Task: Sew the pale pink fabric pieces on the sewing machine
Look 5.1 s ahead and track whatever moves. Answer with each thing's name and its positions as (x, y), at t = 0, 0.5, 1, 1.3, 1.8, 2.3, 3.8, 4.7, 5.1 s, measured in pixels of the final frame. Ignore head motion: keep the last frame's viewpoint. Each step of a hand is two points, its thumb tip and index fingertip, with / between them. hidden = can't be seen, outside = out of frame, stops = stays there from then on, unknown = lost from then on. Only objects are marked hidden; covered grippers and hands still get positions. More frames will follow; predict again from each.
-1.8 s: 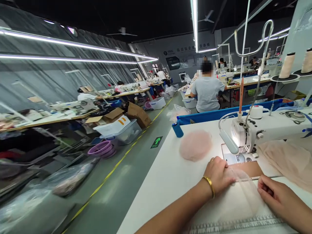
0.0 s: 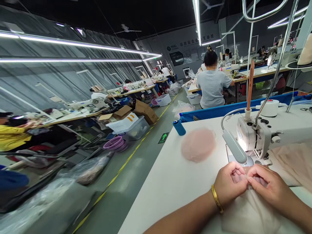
sheer pale pink fabric piece: (247, 205) (248, 208) (251, 203) (253, 199) (253, 193) (254, 190) (255, 189) (253, 187) (250, 176)
left hand: (248, 184)/(242, 179) (250, 185)/(244, 178) (244, 178)/(242, 178) (246, 177)/(248, 182) (250, 182)/(247, 173) (250, 180)/(247, 170) (250, 180)/(250, 170) (252, 187)/(249, 172) (240, 185)/(244, 184)
right hand: (248, 176)/(251, 185) (249, 178)/(252, 186) (249, 173)/(255, 180) (249, 171)/(251, 175) (255, 170)/(249, 172) (254, 167)/(251, 167) (257, 162)/(255, 164) (260, 182)/(254, 174) unknown

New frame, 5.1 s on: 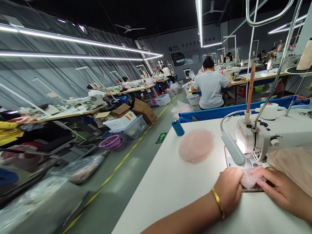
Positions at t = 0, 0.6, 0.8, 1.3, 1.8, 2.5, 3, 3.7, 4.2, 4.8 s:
sheer pale pink fabric piece: (248, 179) (246, 173) (248, 177) (252, 185) (248, 177) (247, 175) (249, 180) (249, 179) (248, 178) (246, 173)
left hand: (238, 188)/(242, 187) (245, 179)/(242, 185) (249, 182)/(242, 189) (249, 193)/(247, 194) (243, 183)/(245, 182) (249, 183)/(245, 187) (242, 193)/(246, 192) (239, 184)/(241, 187) (241, 186)/(244, 187) (241, 175)/(241, 177)

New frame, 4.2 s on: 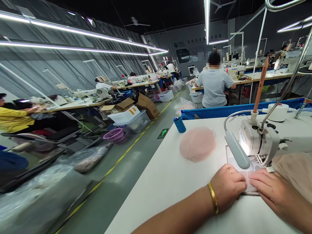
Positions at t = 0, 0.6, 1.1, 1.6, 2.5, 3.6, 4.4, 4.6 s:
sheer pale pink fabric piece: (249, 181) (247, 175) (244, 171) (246, 185) (253, 188) (251, 174) (250, 180) (250, 178)
left hand: (241, 188)/(244, 190) (241, 176)/(241, 179) (243, 178)/(241, 168) (255, 215)/(239, 196) (247, 191)/(244, 187) (252, 183)/(247, 177) (250, 196)/(252, 198) (248, 192)/(251, 196)
right hand: (259, 187)/(249, 185) (258, 179)/(248, 174) (255, 177)/(247, 167) (259, 189)/(246, 181) (262, 183)/(251, 182) (254, 179)/(254, 188) (258, 193)/(254, 192) (258, 192)/(254, 193)

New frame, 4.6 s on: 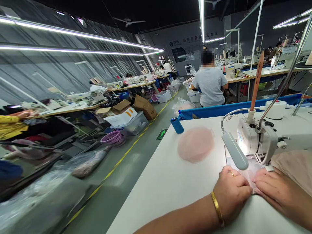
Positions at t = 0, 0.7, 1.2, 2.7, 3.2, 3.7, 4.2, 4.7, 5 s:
sheer pale pink fabric piece: (250, 177) (249, 177) (247, 173) (242, 172) (232, 181) (231, 191) (238, 192) (240, 188) (238, 193)
left hand: (248, 191)/(251, 194) (246, 186)/(248, 190) (242, 180)/(244, 184) (242, 183)/(234, 178) unknown
right hand: (258, 191)/(254, 191) (258, 185)/(250, 185) (260, 183)/(248, 180) unknown

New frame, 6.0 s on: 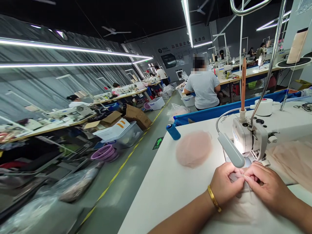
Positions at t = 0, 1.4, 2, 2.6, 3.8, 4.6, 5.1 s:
sheer pale pink fabric piece: (245, 198) (247, 199) (249, 192) (248, 185) (243, 169) (249, 178) (247, 173)
left hand: (243, 180)/(239, 181) (243, 178)/(241, 180) (243, 178)/(246, 179) (244, 176)/(245, 173) (237, 174)/(244, 172) (244, 190)/(244, 190) (240, 181)/(243, 181)
right hand: (247, 175)/(251, 185) (248, 172)/(253, 181) (251, 173)/(249, 179) (255, 168)/(249, 170) (253, 166)/(248, 166) (259, 182)/(252, 181) (260, 178)/(248, 175)

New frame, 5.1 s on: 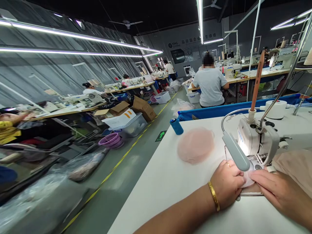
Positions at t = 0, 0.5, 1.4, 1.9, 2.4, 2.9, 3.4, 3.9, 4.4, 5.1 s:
left hand: (239, 184)/(243, 184) (243, 181)/(243, 184) (246, 178)/(241, 170) (237, 173)/(234, 173) (241, 178)/(241, 174) (244, 187)/(244, 183) (245, 188)/(246, 183) (245, 188)/(246, 185) (244, 183)/(245, 180) (244, 173)/(244, 173)
right hand: (262, 183)/(249, 179) (262, 182)/(250, 180) (263, 176)/(250, 172) (267, 176)/(256, 177) (263, 185)/(248, 184) (264, 186)/(250, 183) (265, 187)/(251, 183) (266, 184)/(251, 180) (261, 184)/(250, 174) (253, 178)/(248, 182)

